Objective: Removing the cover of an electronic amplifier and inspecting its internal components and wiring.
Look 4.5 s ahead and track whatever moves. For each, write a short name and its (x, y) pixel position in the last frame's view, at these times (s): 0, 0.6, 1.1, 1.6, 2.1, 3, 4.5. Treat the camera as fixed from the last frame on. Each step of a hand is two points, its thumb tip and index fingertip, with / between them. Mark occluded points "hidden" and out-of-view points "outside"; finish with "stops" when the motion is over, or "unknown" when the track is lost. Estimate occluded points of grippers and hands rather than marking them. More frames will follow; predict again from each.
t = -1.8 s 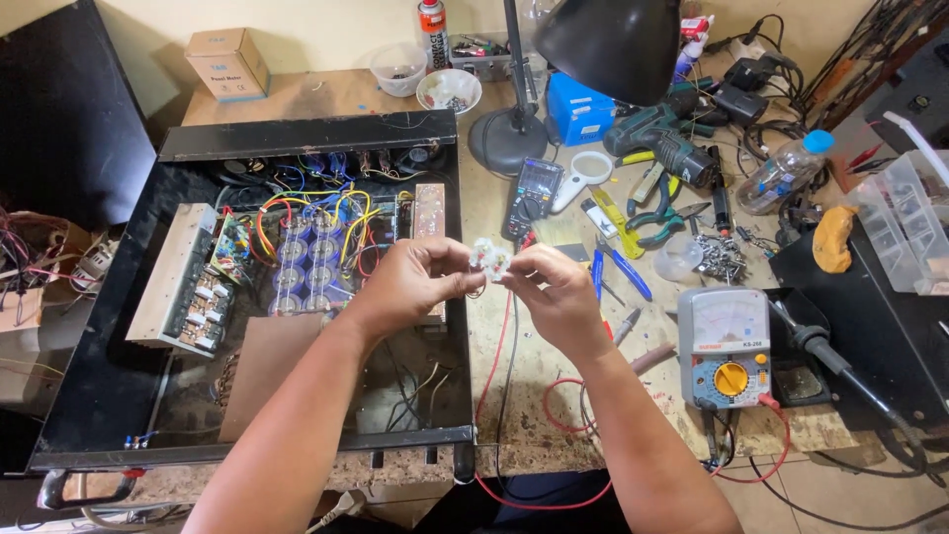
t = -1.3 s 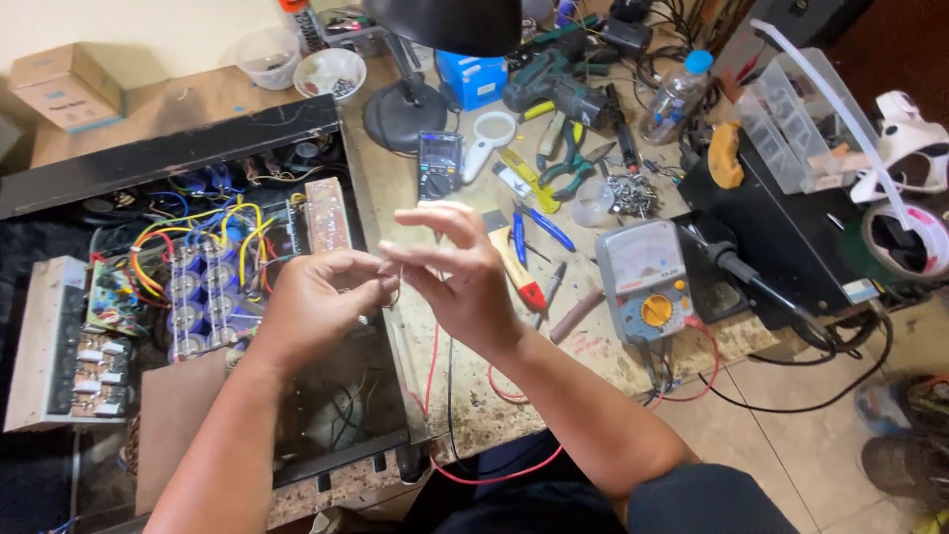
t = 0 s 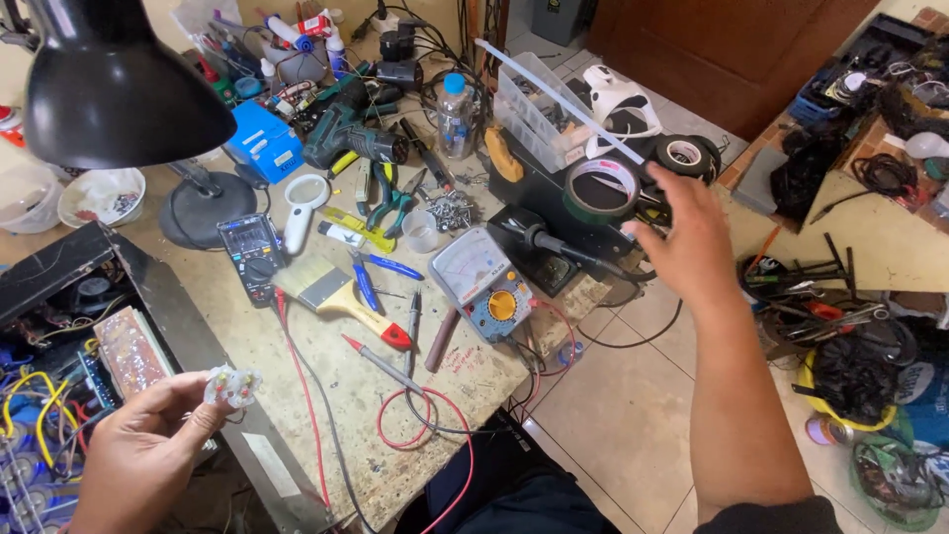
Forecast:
small white circuit board with wires: (233, 387) (212, 391) (201, 391) (182, 423) (195, 387) (223, 418) (232, 418)
black-handled scissors: hidden hidden hidden (307, 439) (311, 363) (316, 417) (321, 424)
left hand: (225, 400)/(227, 382) (234, 396)/(215, 383) (216, 398)/(195, 395) (202, 415)/(178, 436) (212, 400)/(209, 368) (228, 425)/(218, 410) (239, 430)/(227, 398)

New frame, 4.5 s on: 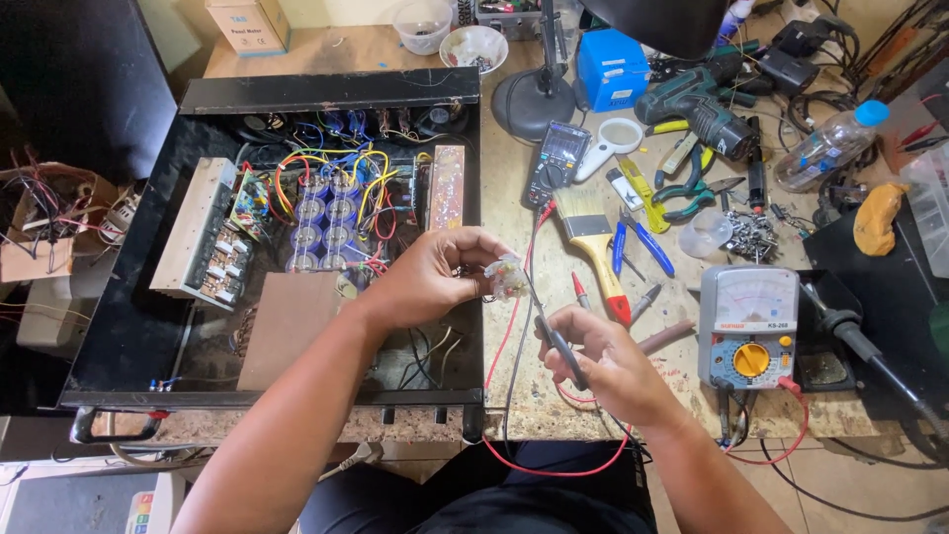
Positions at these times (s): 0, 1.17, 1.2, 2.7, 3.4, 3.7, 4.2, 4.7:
small white circuit board with wires: (507, 277) (509, 291) (509, 291) (517, 302) (515, 280) (497, 252) (486, 248) (490, 244)
black-handled scissors: (552, 332) (557, 345) (557, 345) (571, 326) (572, 262) (560, 241) (519, 308) (516, 303)
left hand: (505, 290)/(514, 261) (504, 296)/(525, 258) (506, 296)/(526, 258) (510, 311)/(534, 277) (506, 295)/(503, 278) (497, 260)/(494, 241) (496, 251)/(491, 232) (501, 252)/(491, 236)
right hand: (546, 357)/(541, 342) (545, 377)/(553, 366) (545, 377)/(553, 367) (552, 350)/(559, 342) (534, 282)/(565, 248) (533, 253)/(535, 244) (505, 323)/(498, 307) (500, 319)/(499, 301)

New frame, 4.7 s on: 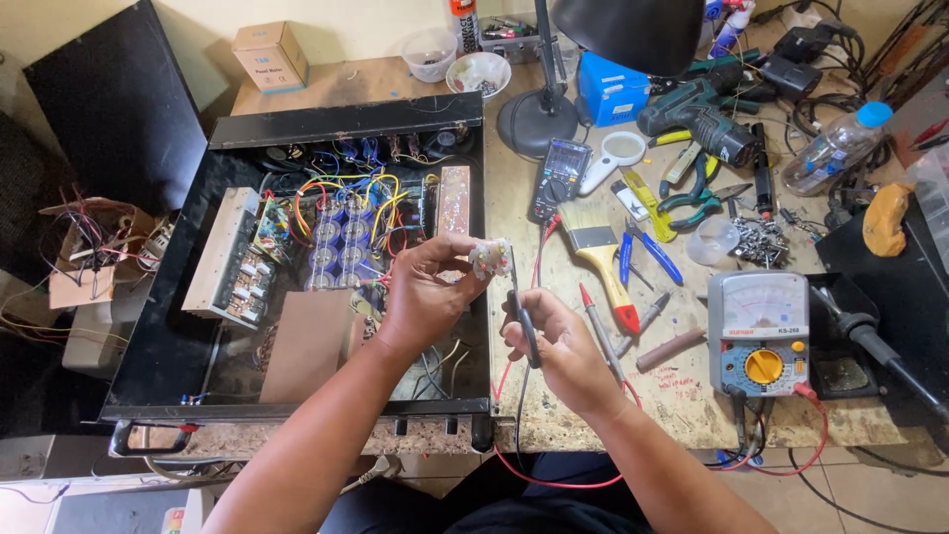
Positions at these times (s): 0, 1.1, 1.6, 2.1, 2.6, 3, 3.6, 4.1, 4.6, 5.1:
small white circuit board with wires: (492, 257) (497, 267) (496, 267) (494, 281) (508, 288) (510, 257) (506, 267) (502, 263) stops
black-handled scissors: (520, 313) (528, 310) (538, 306) (588, 310) (536, 254) (563, 239) (556, 268) (532, 312) stops
left hand: (502, 264)/(493, 249) (505, 272)/(502, 259) (505, 269)/(504, 259) (506, 279)/(490, 263) (516, 316)/(497, 279) (511, 278)/(487, 264) (507, 267)/(508, 258) (499, 257)/(503, 256) stops
right hand: (504, 329)/(505, 312) (510, 324)/(517, 319) (519, 317)/(530, 318) (566, 314)/(577, 315) (506, 287)/(524, 246) (519, 251)/(550, 237) (514, 281)/(545, 263) (512, 324)/(510, 311) (517, 336)/(524, 320) (516, 331)/(530, 331)

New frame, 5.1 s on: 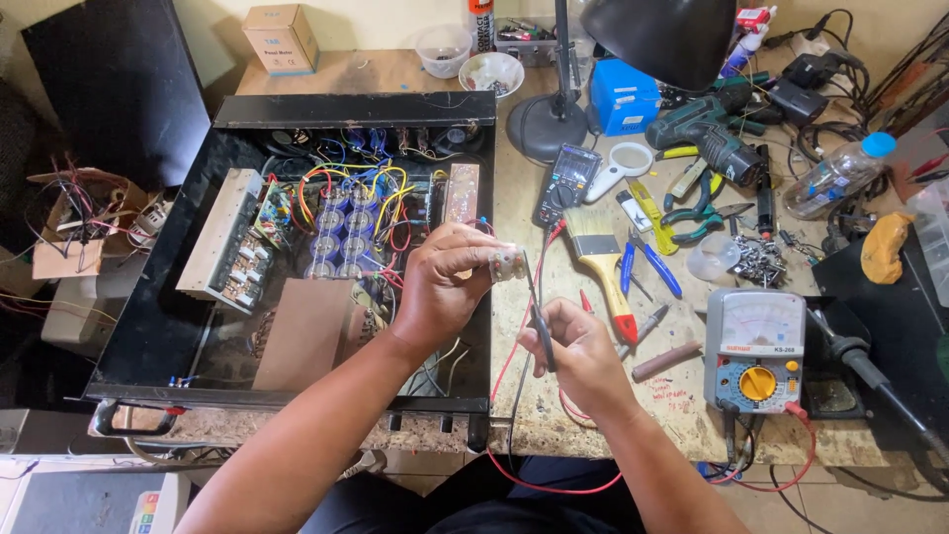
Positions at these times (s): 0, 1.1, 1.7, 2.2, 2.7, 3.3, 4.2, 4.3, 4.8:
small white circuit board with wires: (507, 264) (513, 276) (521, 290) (539, 278) (528, 265) (520, 258) stops
black-handled scissors: (538, 317) (542, 315) (572, 291) (591, 266) (574, 268) (538, 316) (539, 311) stops
left hand: (508, 258)/(513, 255) (512, 266)/(519, 269) (511, 282)/(522, 286) (528, 290)/(522, 253) (521, 266)/(522, 241) (512, 255)/(514, 236) (513, 261)/(513, 244) stops
right hand: (520, 333)/(533, 334) (524, 332)/(539, 336) (539, 309)/(557, 289) (546, 282)/(565, 267) (535, 282)/(555, 267) (516, 331)/(523, 310) (515, 322)/(531, 314) (518, 322)/(533, 320) (519, 321)/(535, 312)

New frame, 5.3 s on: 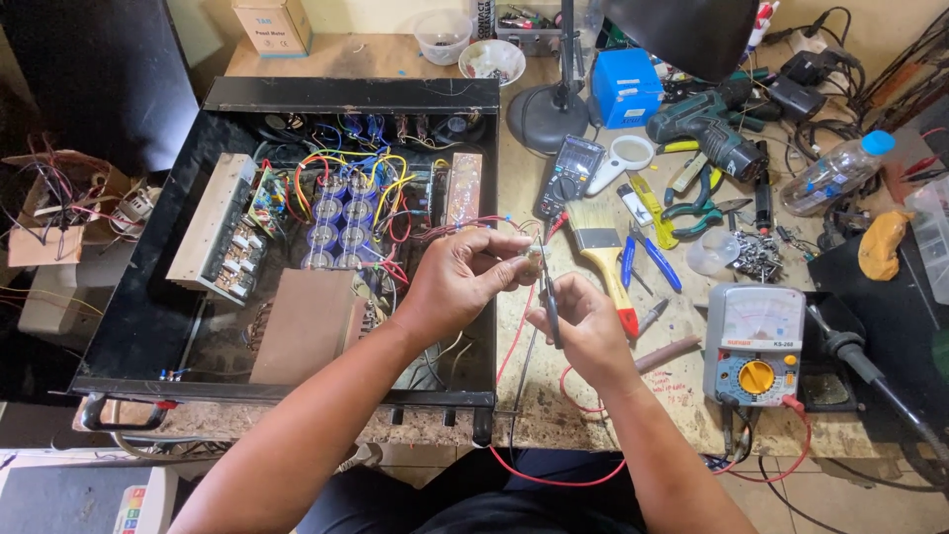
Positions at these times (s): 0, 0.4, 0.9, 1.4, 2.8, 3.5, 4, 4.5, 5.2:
small white circuit board with wires: (534, 252) (531, 252) (520, 236) (528, 245) (546, 243) (548, 251) (550, 260) (553, 274) (547, 284)
black-handled scissors: (550, 300) (575, 286) (604, 303) hidden (643, 272) stops
left hand: (527, 261)/(531, 243) (527, 257)/(529, 234) (516, 247)/(514, 216) (524, 265)/(514, 234) (532, 276)/(528, 224) (537, 256)/(539, 253) (542, 267)/(539, 264) (544, 275)/(536, 262) (542, 267)/(542, 269)
right hand: (526, 310)/(542, 301) (549, 296)/(564, 293) (602, 330)/(625, 317) (611, 305)/(611, 298) (559, 255)/(557, 251) (561, 271)/(556, 260) (574, 261)/(561, 251) (559, 272)/(552, 254) (553, 286)/(553, 268)

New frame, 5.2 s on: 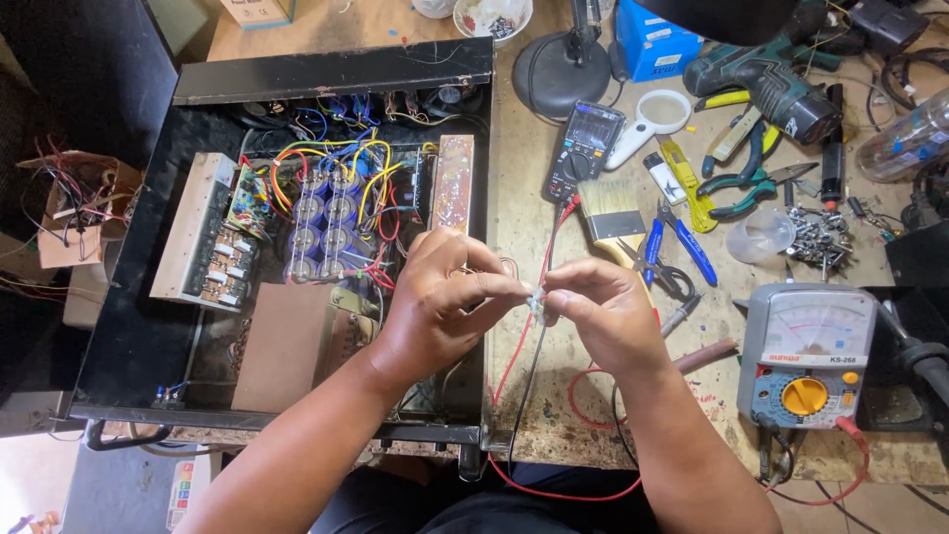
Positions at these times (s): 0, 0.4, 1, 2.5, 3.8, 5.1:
small white circuit board with wires: (537, 303) (534, 300) (535, 298) (555, 270) (554, 284) (541, 293)
left hand: (524, 291)/(522, 296) (523, 289)/(523, 286) (524, 306)/(534, 296) (493, 272)/(502, 241) (501, 264)/(499, 262) (513, 309)/(519, 289)
right hand: (549, 298)/(550, 275) (544, 303)/(542, 284) (540, 302)/(543, 289) (571, 274)/(565, 250) (583, 274)/(565, 264) (566, 280)/(547, 266)

